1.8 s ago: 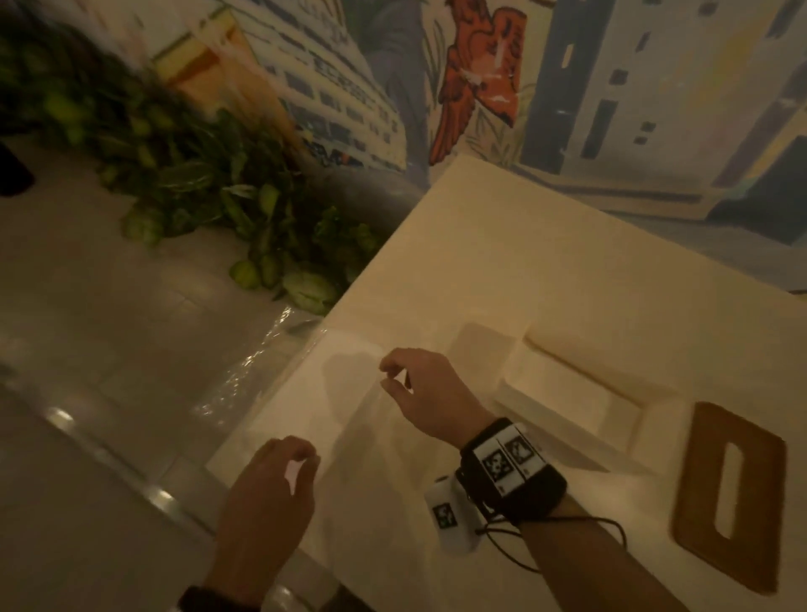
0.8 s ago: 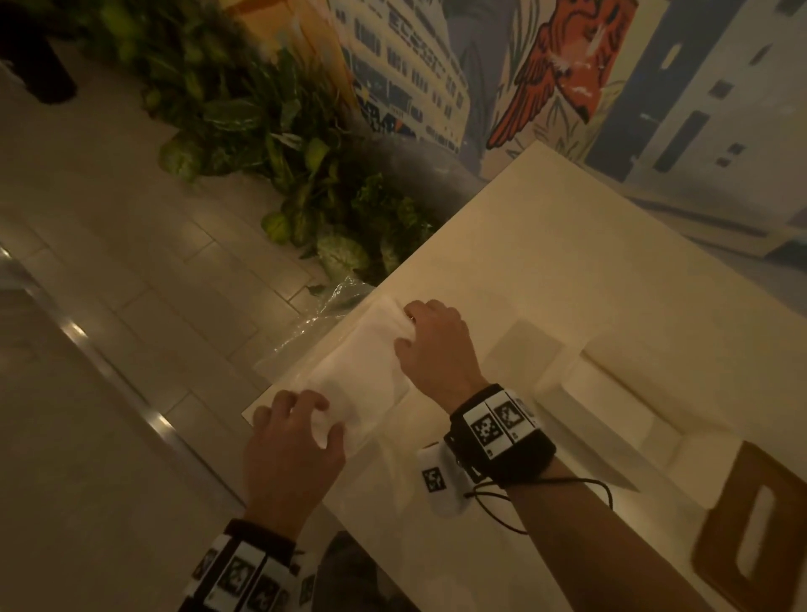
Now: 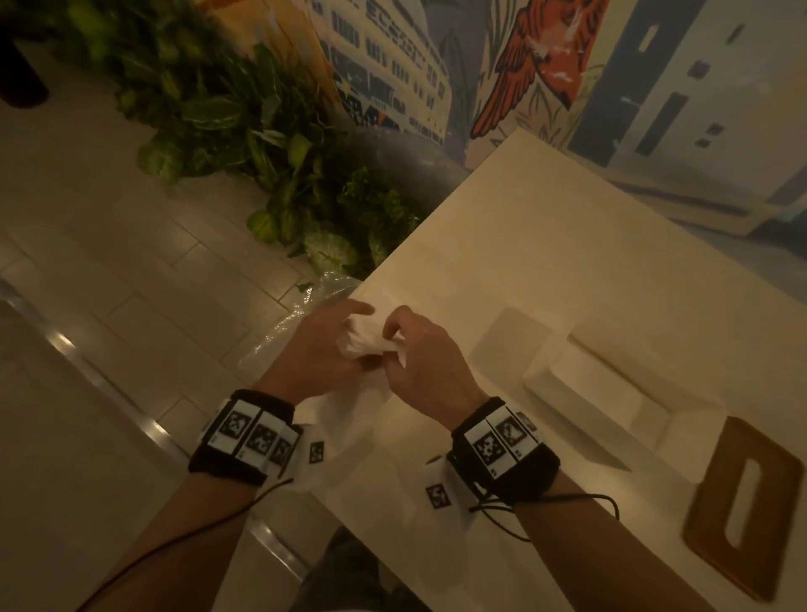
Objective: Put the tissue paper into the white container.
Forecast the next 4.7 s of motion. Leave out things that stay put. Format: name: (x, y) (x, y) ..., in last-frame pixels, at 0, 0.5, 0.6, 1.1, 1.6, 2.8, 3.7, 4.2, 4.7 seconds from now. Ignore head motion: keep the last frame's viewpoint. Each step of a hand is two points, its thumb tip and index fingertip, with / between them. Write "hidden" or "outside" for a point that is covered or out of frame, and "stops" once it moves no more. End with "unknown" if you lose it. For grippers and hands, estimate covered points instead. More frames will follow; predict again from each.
stack of white tissues: (363, 351) (403, 367) (421, 367) (541, 387) (608, 373) (589, 402) (582, 420) (587, 418) (600, 411)
left hand: (386, 362)/(373, 310) (370, 398)/(377, 368) (381, 387)/(392, 359) (523, 345)/(527, 337) (596, 335)/(591, 326) (586, 401)/(592, 365) (587, 427)/(603, 398) (612, 414)/(622, 391) (384, 419)/(385, 410)
right hand: (388, 351)/(386, 334) (466, 336)/(470, 308) (502, 346)/(505, 316) (618, 412)/(622, 388) (683, 402)/(689, 389) (650, 444)/(649, 410) (641, 449)/(645, 416) (634, 437)/(650, 401) (478, 350)/(474, 341)

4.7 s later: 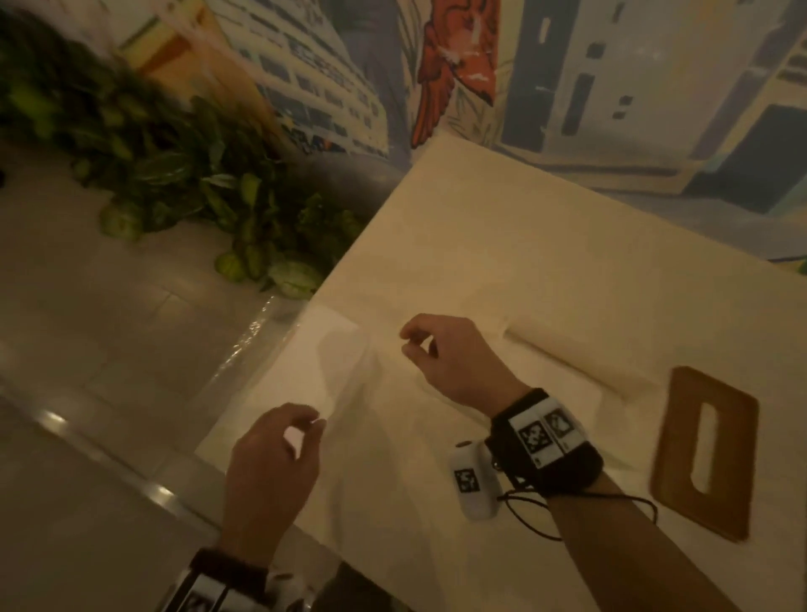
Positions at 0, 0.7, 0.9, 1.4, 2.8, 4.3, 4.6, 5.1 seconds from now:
stack of white tissues: (303, 376) (300, 386) (300, 387) (286, 378) (558, 392) (557, 392) (564, 391) (553, 389)
left hand: (323, 428)/(322, 418) (276, 440)/(266, 414) (280, 441)/(270, 416) (295, 402)/(257, 341) (528, 350)/(524, 336) (529, 368)/(542, 356) (535, 378)/(544, 356) (361, 387)/(359, 378)
right hand: (403, 345)/(400, 337) (324, 341)/(335, 316) (321, 338)/(330, 308) (298, 363)/(296, 347) (624, 402)/(636, 389) (587, 413)/(577, 380) (585, 413)/(585, 377) (416, 361)/(411, 355)

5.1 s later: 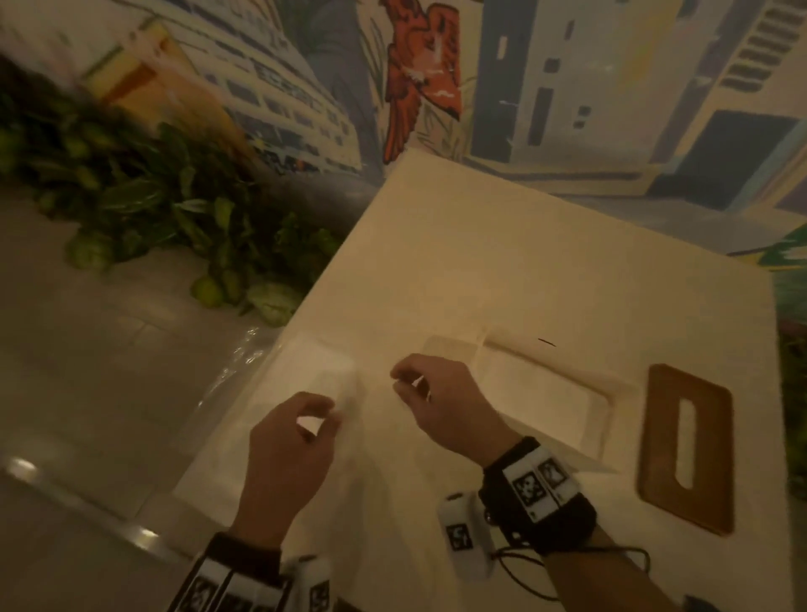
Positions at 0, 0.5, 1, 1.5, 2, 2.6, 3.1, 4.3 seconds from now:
stack of white tissues: (293, 391) (287, 406) (278, 404) (266, 410) (318, 396) (483, 390) (550, 393) (528, 400)
left hand: (342, 414)/(339, 405) (274, 448)/(262, 429) (276, 447)/(261, 424) (280, 416)/(233, 379) (296, 434)/(294, 407) (437, 365)/(444, 353) (517, 345)/(504, 334) (507, 399)/(529, 373)
right hand: (396, 382)/(391, 377) (315, 369)/(322, 345) (301, 362)/(305, 338) (280, 382)/(278, 378) (353, 368)/(355, 361) (537, 399)/(546, 378) (613, 408)/(622, 402) (554, 441)/(551, 391)

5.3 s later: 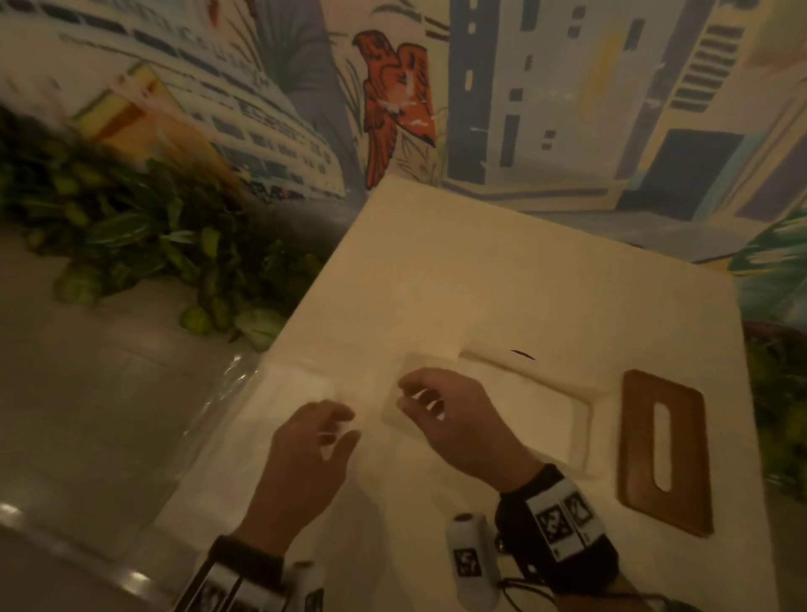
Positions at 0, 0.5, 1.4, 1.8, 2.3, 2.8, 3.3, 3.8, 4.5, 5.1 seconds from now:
stack of white tissues: (258, 429) (261, 435) (255, 438) (249, 432) (268, 419) (260, 439) (265, 432) (254, 434) (398, 404) (531, 403)
left hand: (356, 434)/(357, 419) (261, 484)/(273, 481) (268, 476)/(259, 460) (255, 454)/(252, 408) (250, 469)/(242, 446) (245, 470)/(250, 442) (247, 465)/(247, 431) (255, 463)/(233, 407) (336, 389)/(349, 378) (486, 373)/(472, 357)
right hand: (398, 400)/(396, 385) (291, 389)/(288, 377) (274, 400)/(263, 373) (254, 433)/(236, 399) (248, 462)/(297, 357) (249, 473)/(260, 388) (252, 469)/(269, 384) (252, 429)/(255, 399) (438, 400)/(443, 389) (584, 419)/(586, 402)

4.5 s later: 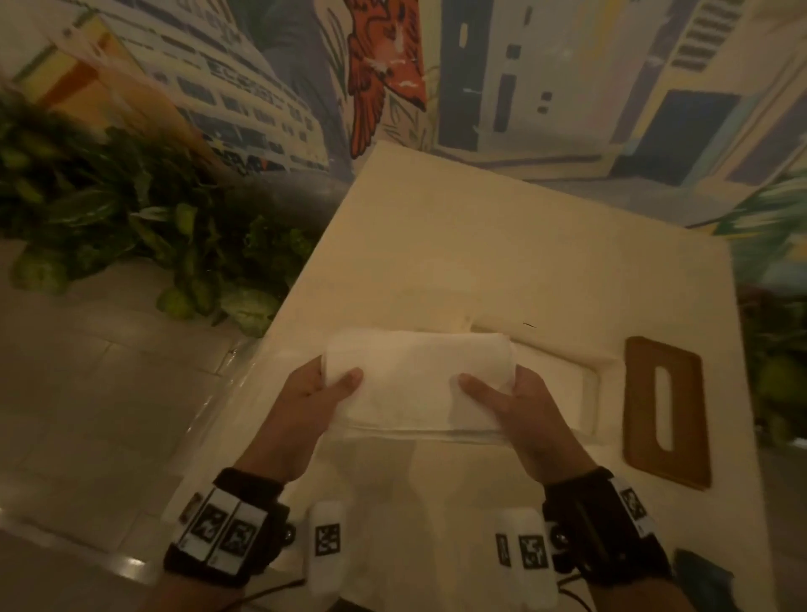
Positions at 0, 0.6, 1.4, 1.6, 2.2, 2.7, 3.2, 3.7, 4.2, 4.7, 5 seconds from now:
stack of white tissues: (419, 382) (549, 375) (537, 376) (542, 375) (526, 386) (530, 380) stops
stack of white tissues: (250, 416) (250, 416) (250, 416) (250, 416) (250, 416) (250, 416) (250, 416) (276, 409) (267, 410) (261, 428) (320, 420)
left hand: (356, 370)/(367, 358) (504, 347)/(488, 331) (503, 362)/(494, 318) (507, 356)/(489, 317) (495, 378)/(517, 356) (509, 382)/(517, 354) (278, 458)/(288, 447) (271, 469)/(283, 445) (280, 463)/(280, 445) (275, 461)/(272, 419) (287, 449)/(285, 423)
right hand: (463, 377)/(465, 366) (603, 389)/(603, 373) (579, 395)/(609, 365) (578, 399)/(619, 364) (559, 403)/(540, 368) (554, 390)/(555, 361) (341, 375)/(334, 369) (300, 383)/(300, 354) (283, 389)/(285, 371) (272, 428)/(266, 411) (361, 402)/(355, 377)

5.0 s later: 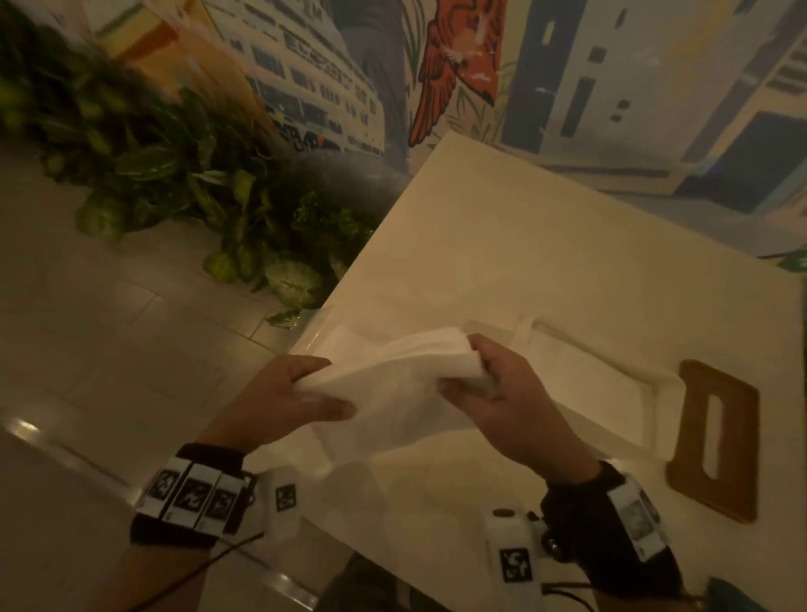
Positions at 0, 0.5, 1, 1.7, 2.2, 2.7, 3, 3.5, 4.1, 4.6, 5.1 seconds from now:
stack of white tissues: (393, 389) (527, 406) (603, 387) (600, 381) (578, 383) (571, 386) (582, 381) (587, 386) stops
stack of white tissues: hidden (332, 386) (332, 386) (332, 386) (332, 386) (332, 386) (332, 386) (332, 386) (328, 372) (326, 370) (312, 383)
left hand: (356, 413)/(352, 388) (492, 382)/(483, 366) (569, 350)/(553, 339) (573, 346)/(550, 313) (549, 376)/(578, 353) (554, 376)/(576, 367) (566, 362)/(586, 347) (355, 420)/(362, 412) (325, 415)/(331, 390) (329, 416)/(331, 386) (331, 394)/(294, 361)
right hand: (437, 378)/(435, 353) (580, 427)/(580, 396) (665, 394)/(670, 383) (658, 409)/(691, 377) (599, 411)/(597, 368) (589, 414)/(588, 375) (605, 409)/(607, 372) (440, 381)/(435, 367) (349, 361)/(358, 333) (343, 358)/(351, 323) (333, 368)/(328, 363)

